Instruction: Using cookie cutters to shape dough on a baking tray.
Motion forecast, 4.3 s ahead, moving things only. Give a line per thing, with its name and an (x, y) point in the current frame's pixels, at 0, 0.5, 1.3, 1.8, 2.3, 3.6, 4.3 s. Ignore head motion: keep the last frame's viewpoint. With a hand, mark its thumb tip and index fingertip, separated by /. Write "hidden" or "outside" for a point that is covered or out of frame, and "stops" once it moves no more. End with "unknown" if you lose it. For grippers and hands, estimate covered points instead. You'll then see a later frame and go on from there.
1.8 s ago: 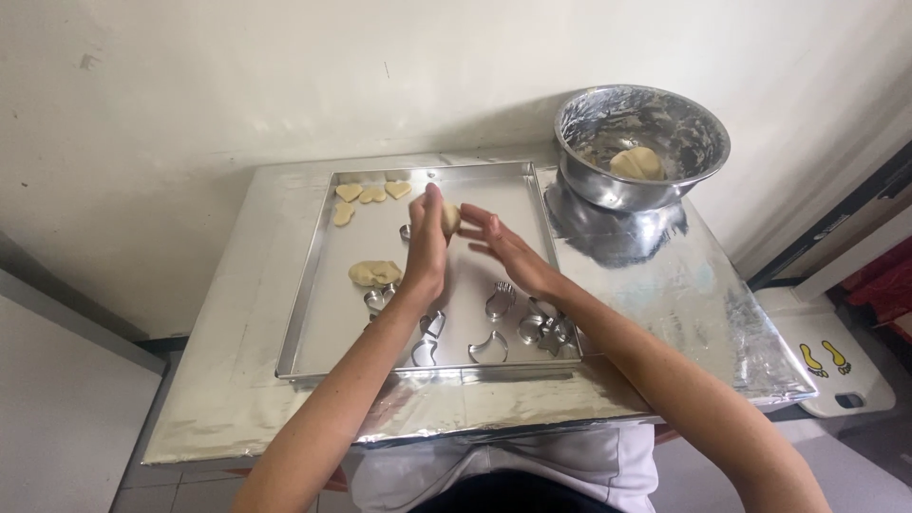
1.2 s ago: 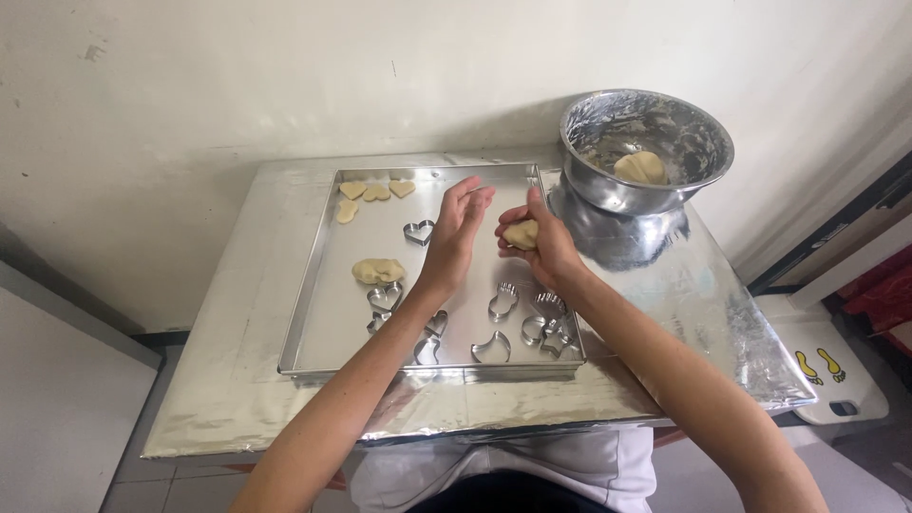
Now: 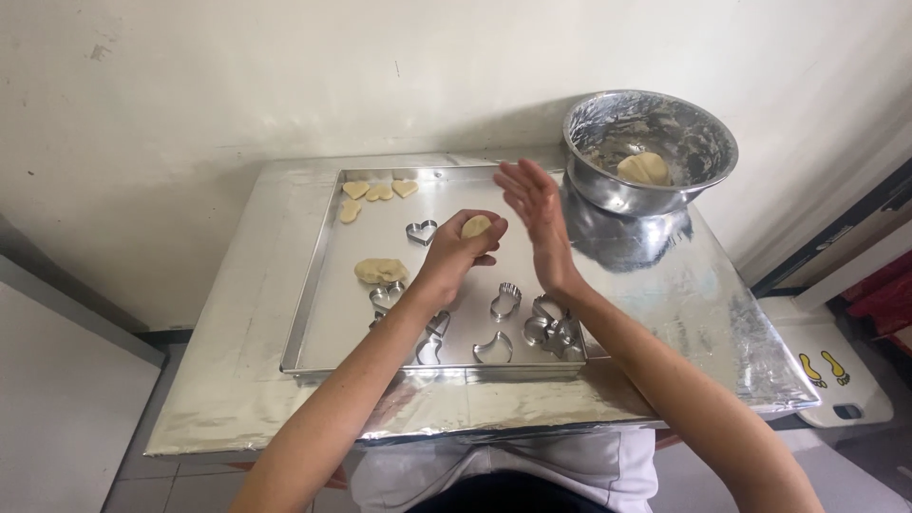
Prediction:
ball of cookie dough: (475, 231) (468, 237) (488, 215) (498, 222) (497, 240) (528, 207) (478, 205)
left hand: (507, 223)/(497, 222) (458, 189)/(479, 229) (447, 181)/(476, 188) (461, 186)/(452, 187) (458, 186)/(459, 187) (492, 205)/(481, 220) (460, 186)/(488, 206)
right hand: (555, 195)/(521, 159) (546, 191)/(511, 183) (484, 241)/(490, 184) (475, 241)/(485, 201) (480, 243)/(489, 242) (532, 201)/(529, 183) (539, 210)/(502, 172)

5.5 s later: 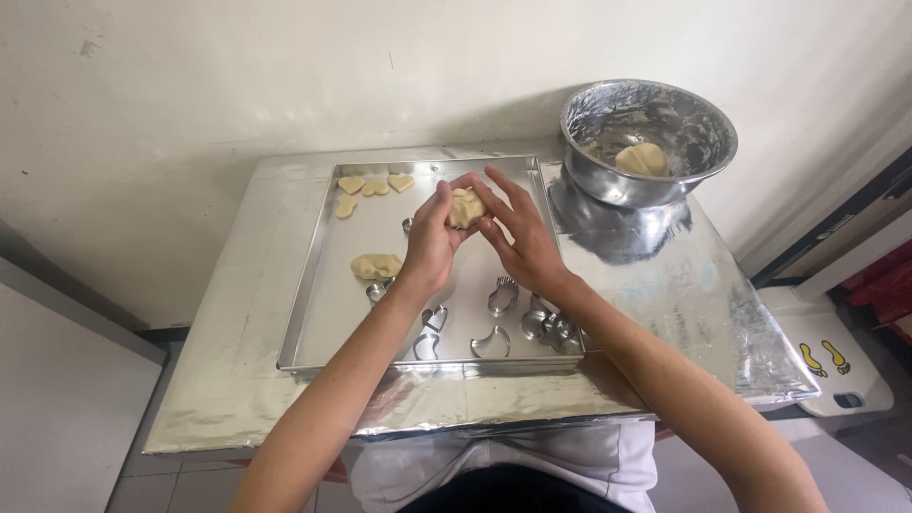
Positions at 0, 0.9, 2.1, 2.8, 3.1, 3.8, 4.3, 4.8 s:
ball of cookie dough: (465, 208) (476, 206) (449, 214) (453, 208) (455, 203) (464, 216) (486, 205) (468, 204)
left hand: (439, 182)/(469, 175) (470, 190)/(475, 176) (446, 181)/(458, 178) (457, 186)/(462, 174) (463, 188)/(455, 169) (450, 172)/(476, 184) (470, 179)/(505, 182) (470, 191)/(478, 179)
right hand: (481, 219)/(471, 179) (484, 216)/(489, 171) (501, 214)/(490, 180) (492, 215)/(484, 184) (482, 218)/(484, 186) (465, 238)/(493, 180) (488, 215)/(518, 170) (480, 221)/(505, 179)

